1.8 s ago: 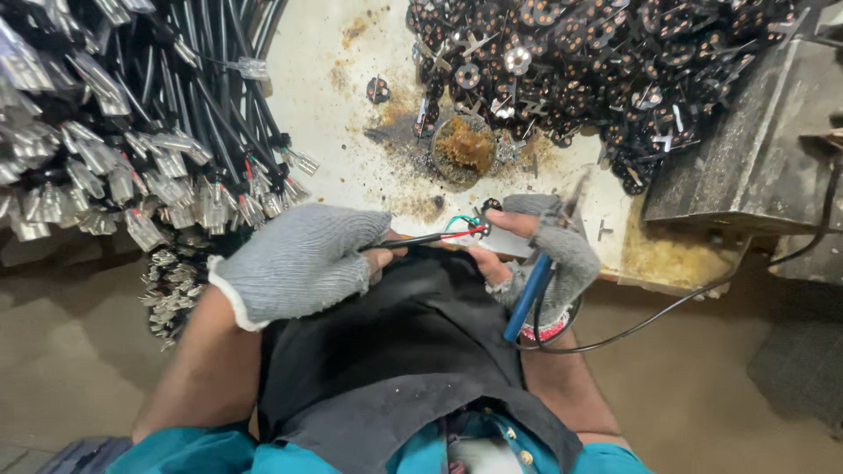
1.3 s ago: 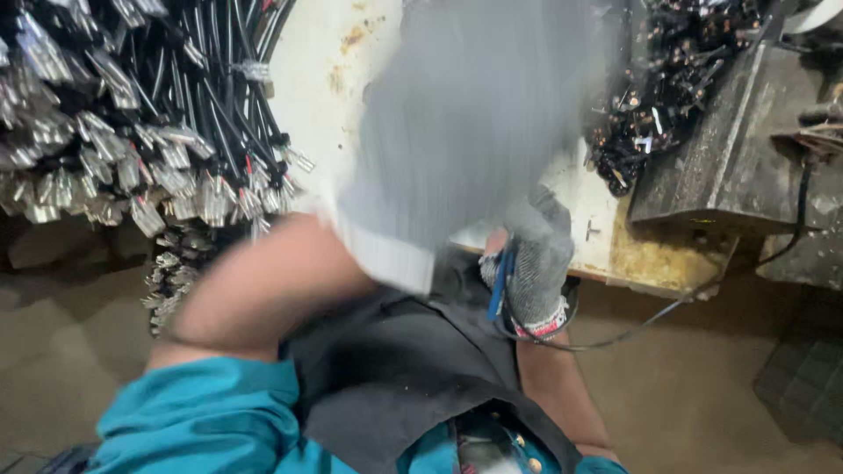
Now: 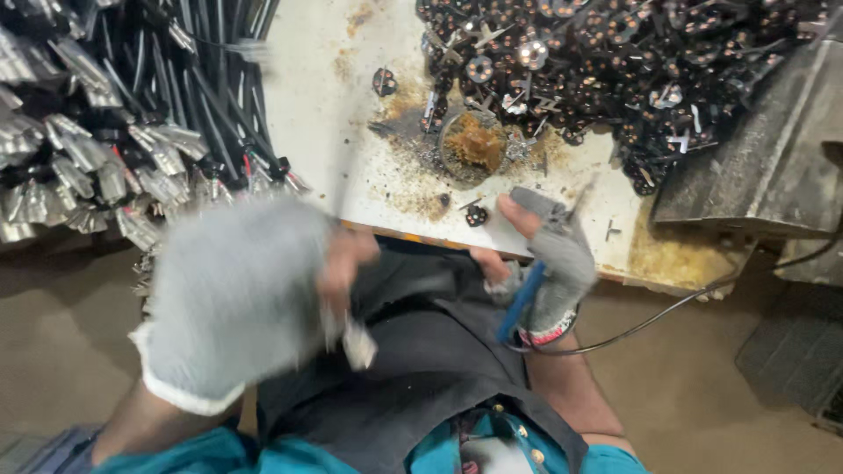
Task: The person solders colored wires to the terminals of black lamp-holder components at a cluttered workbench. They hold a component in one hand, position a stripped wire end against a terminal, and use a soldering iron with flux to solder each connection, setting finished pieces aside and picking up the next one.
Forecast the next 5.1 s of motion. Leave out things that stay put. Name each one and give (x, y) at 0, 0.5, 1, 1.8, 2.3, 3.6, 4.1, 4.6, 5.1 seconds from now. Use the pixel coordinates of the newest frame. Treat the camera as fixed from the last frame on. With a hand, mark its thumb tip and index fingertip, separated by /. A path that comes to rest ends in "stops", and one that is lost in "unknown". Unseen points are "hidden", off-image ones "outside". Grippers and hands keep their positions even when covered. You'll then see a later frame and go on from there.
blue-handled soldering iron: (540, 267) (527, 299) (546, 297) (552, 299) (554, 291) (536, 243) (520, 242) (558, 271) (515, 295)
black cable with colored wires: (339, 217) (421, 297) (437, 294) (434, 282) (433, 281) (405, 152) (406, 150) (440, 227) (446, 232)
left hand: (365, 261)/(343, 257) (380, 356)/(420, 261) (453, 305)/(455, 289) (447, 299)/(446, 285) (445, 298)/(448, 279) (438, 160)/(420, 150) (439, 155)/(419, 150) (445, 240)/(441, 222) (447, 239)/(442, 223)
right hand: (505, 210)/(514, 209) (459, 288)/(464, 285) (463, 297)/(480, 287) (475, 288)/(485, 282) (477, 282)/(489, 276) (486, 217)/(495, 216) (466, 232)/(487, 211) (516, 292)/(519, 244) (481, 297)/(496, 267)

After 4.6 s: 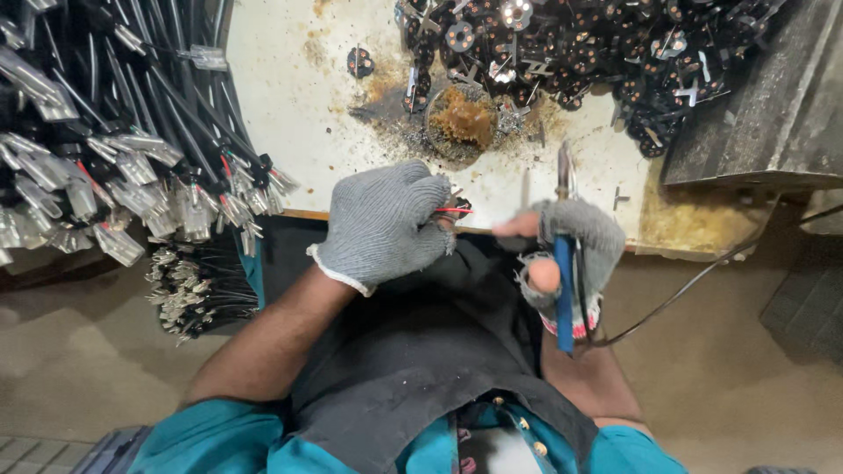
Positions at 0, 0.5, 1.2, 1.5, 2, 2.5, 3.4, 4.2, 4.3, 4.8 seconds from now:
blue-handled soldering iron: (564, 248) (521, 276) (509, 294) (512, 290) (515, 294) (511, 290) (527, 265) (536, 223) (540, 226) (544, 235)
black cable with colored wires: (437, 212) (445, 217) (454, 220) (454, 219) (455, 220) (455, 217) (454, 215) (457, 214) (457, 215) (441, 226)
right hand: (520, 273)/(521, 222) (486, 281)/(499, 248) (482, 279)/(489, 273) (485, 279)/(487, 262) (491, 266)/(500, 277) (482, 276)/(488, 279) (498, 250)/(509, 235) (483, 211)/(516, 192) (475, 222)/(505, 202) (485, 216)/(511, 211)

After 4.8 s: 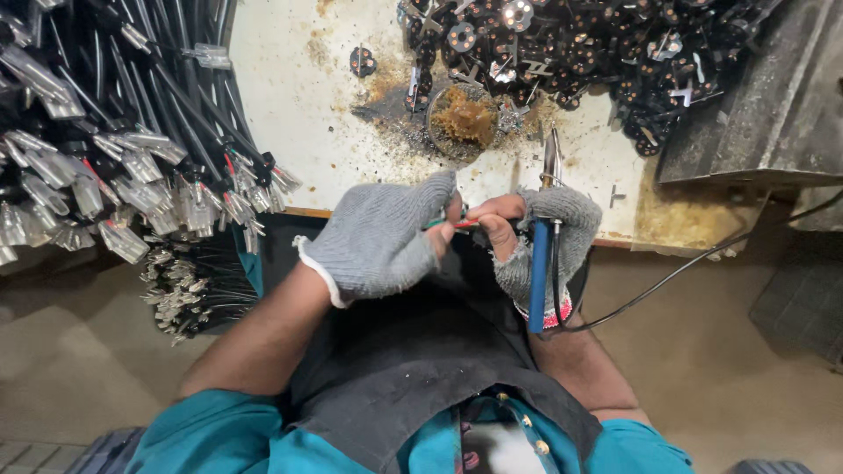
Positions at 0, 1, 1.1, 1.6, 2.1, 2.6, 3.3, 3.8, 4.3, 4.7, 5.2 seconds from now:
blue-handled soldering iron: (543, 232) (535, 233) (535, 231) (538, 231) (539, 235) (558, 212) (550, 214) (551, 223) (548, 240) (499, 237) (503, 226)
black cable with colored wires: (441, 224) (435, 227) (435, 229) (436, 226) (435, 221) (391, 153) (396, 131) (388, 233) (432, 256) (418, 215) (422, 212)
round black lamp-holder disc: (462, 211) (462, 185) (466, 197) (460, 183) (458, 177) (416, 80) (420, 74) (434, 189) (473, 231) (443, 197) (446, 196)
left hand: (451, 238)/(448, 212) (449, 239)/(442, 223) (448, 241)/(446, 221) (445, 240)/(450, 221) (456, 234)/(446, 222) (427, 163)/(406, 161) (426, 139)/(408, 133) (411, 240)/(396, 228) (447, 286)/(438, 274) (432, 234)/(422, 217) (434, 226)/(423, 211)
right hand: (485, 213)/(510, 208) (466, 219)/(497, 217) (464, 221)/(488, 225) (476, 229)/(531, 207) (471, 229)/(491, 223) (495, 202)/(503, 211) (486, 189)/(498, 191) (477, 202)/(496, 194) (468, 238)/(479, 214) (455, 216)/(455, 187) (447, 217)/(463, 189)

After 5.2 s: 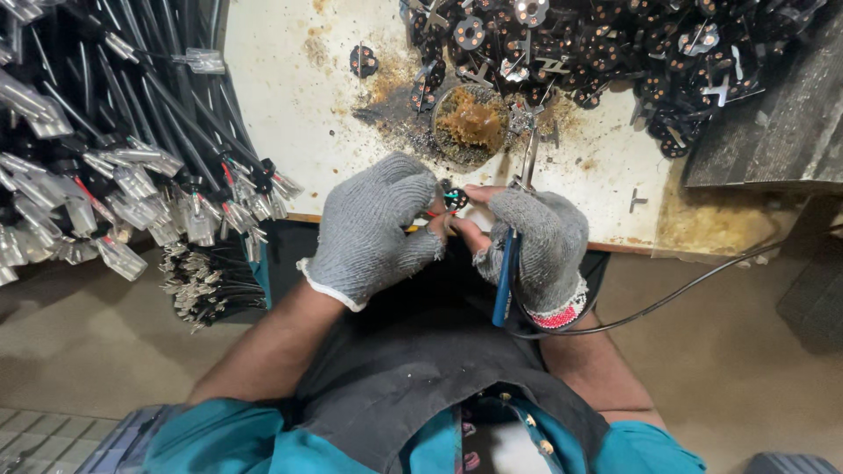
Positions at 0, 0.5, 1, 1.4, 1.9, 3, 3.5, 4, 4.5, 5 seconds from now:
blue-handled soldering iron: (514, 230) (509, 236) (528, 263) (521, 285) (512, 287) (515, 288) (528, 277) (655, 146) (657, 135) (545, 199)
black cable with colored wires: (429, 216) (434, 212) (442, 205) (451, 203) (453, 199) stops
round black lamp-holder disc: hidden hidden hidden hidden hidden hidden hidden (620, 134) (594, 126) (500, 172)
left hand: (442, 230)/(429, 215) (447, 221)/(435, 210) (448, 213)/(438, 204) (452, 214)/(438, 206) (448, 221)/(439, 207) (454, 224)/(448, 201) (452, 204)/(448, 196) (453, 206)/(451, 198) (458, 211)/(452, 200) (455, 210)/(445, 204)
right hand: (456, 221)/(472, 192) (459, 223)/(466, 191) (477, 268)/(497, 224) (491, 272)/(492, 252) (486, 277)/(478, 255) (488, 278)/(486, 260) (508, 249)/(512, 233) (607, 123)/(656, 105) (604, 119)/(648, 93) (507, 179)/(517, 169)

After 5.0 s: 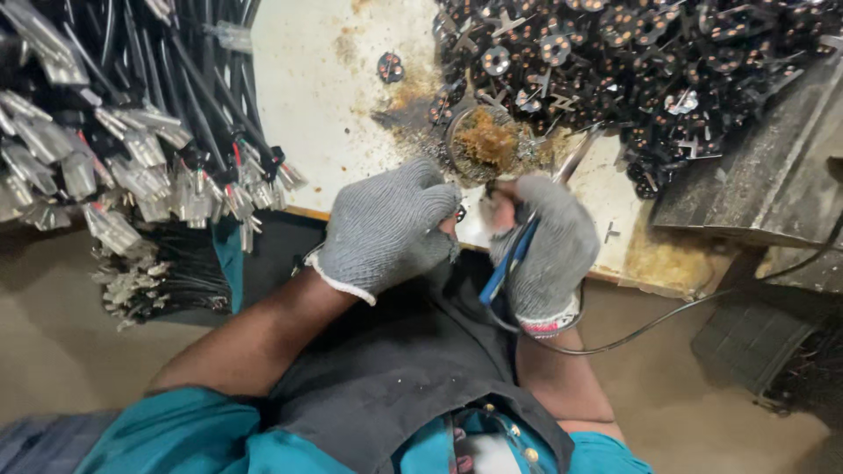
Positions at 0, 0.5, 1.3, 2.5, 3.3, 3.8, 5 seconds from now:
blue-handled soldering iron: (535, 221) (534, 222) (532, 239) (529, 250) (564, 241) (508, 243) (507, 244)
black cable with colored wires: (453, 215) (452, 214) (455, 211) (448, 216) (435, 207) hidden hidden
round black lamp-holder disc: (460, 212) (458, 212) (461, 209) (465, 215) (517, 192) hidden hidden
round black lamp-holder disc: (495, 191) (493, 192) (496, 209) (485, 211) (485, 211) (485, 211) (468, 210)
left hand: (449, 222)/(441, 215) (447, 222)/(443, 209) (452, 217)/(444, 208) (448, 229)/(438, 212) (415, 213)/(390, 206) unknown
right hand: (501, 199)/(512, 190) (496, 203)/(514, 193) (497, 219)/(503, 209) (454, 240)/(484, 202) (484, 225)/(520, 202) (496, 217)/(499, 193) (464, 222)/(482, 201)

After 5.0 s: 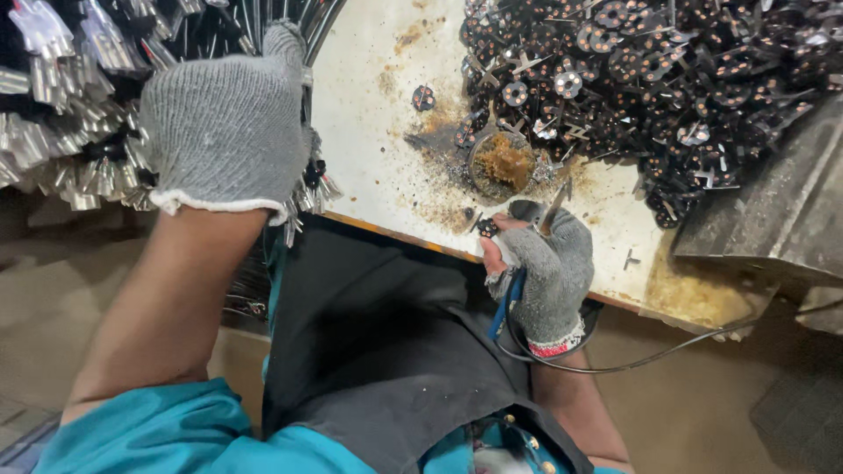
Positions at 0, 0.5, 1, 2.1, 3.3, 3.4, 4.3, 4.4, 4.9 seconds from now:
blue-handled soldering iron: (524, 263) (545, 288) (556, 341) (567, 323) (555, 316) (555, 314) (546, 266) (545, 267) (520, 266)
black cable with colored wires: (303, 99) (372, 251) (430, 314) (457, 285) (447, 285) (447, 281) (439, 172) stops
left hand: (293, 110)/(275, 61) (314, 311)/(350, 256) (355, 357)/(405, 299) (466, 295)/(459, 283) (464, 305)/(459, 288) (467, 303)/(463, 285) (464, 183)/(450, 175) (466, 182)/(452, 173) (466, 175)/(453, 170)
right hand: (484, 240)/(501, 221) (483, 267)/(512, 231) (487, 313)/(485, 301) (488, 301)/(503, 302) (485, 297)/(493, 293) (485, 295)/(493, 292) (505, 232)/(509, 229) (504, 232)/(509, 230) (486, 243)/(494, 234)

